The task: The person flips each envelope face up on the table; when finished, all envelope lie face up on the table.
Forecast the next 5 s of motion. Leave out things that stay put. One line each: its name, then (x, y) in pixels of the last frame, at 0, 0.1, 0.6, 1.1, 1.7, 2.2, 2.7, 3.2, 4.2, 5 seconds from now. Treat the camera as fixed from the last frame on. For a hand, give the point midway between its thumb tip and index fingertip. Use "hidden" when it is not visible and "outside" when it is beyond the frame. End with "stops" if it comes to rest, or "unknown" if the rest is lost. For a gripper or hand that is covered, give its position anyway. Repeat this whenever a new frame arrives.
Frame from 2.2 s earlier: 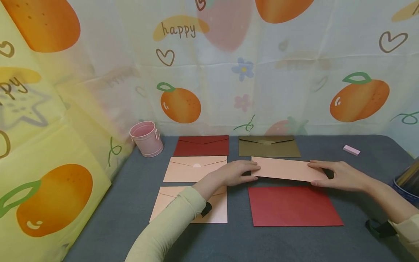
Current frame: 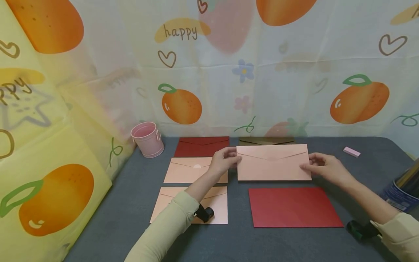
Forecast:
pale pink envelope: (273, 162) (273, 163) (272, 168) (272, 171) stops
left hand: (236, 153) (235, 154) (234, 161) (236, 166) (236, 168) (237, 170) (238, 172) (239, 173) (253, 192) (257, 213)
right hand: (298, 164) (298, 164) (296, 167) (297, 170) (297, 170) (297, 171) (297, 172) (297, 173) (302, 186) (315, 207)

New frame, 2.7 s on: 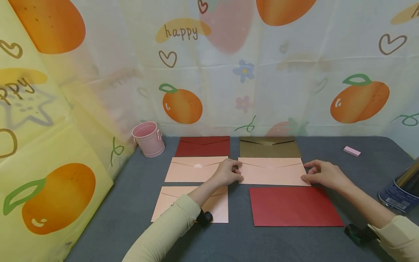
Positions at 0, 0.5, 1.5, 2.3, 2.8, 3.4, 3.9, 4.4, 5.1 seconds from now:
red envelope: (293, 206) (293, 206) (293, 206) (295, 207) (295, 208) (295, 206) (292, 200) (286, 193) (278, 208)
left hand: (239, 171) (239, 173) (253, 191) (257, 212) (257, 215) (255, 217) (249, 205) (244, 185) (235, 185)
right hand: (297, 172) (297, 173) (302, 185) (315, 206) (314, 209) (316, 208) (318, 201) (316, 190) (304, 192)

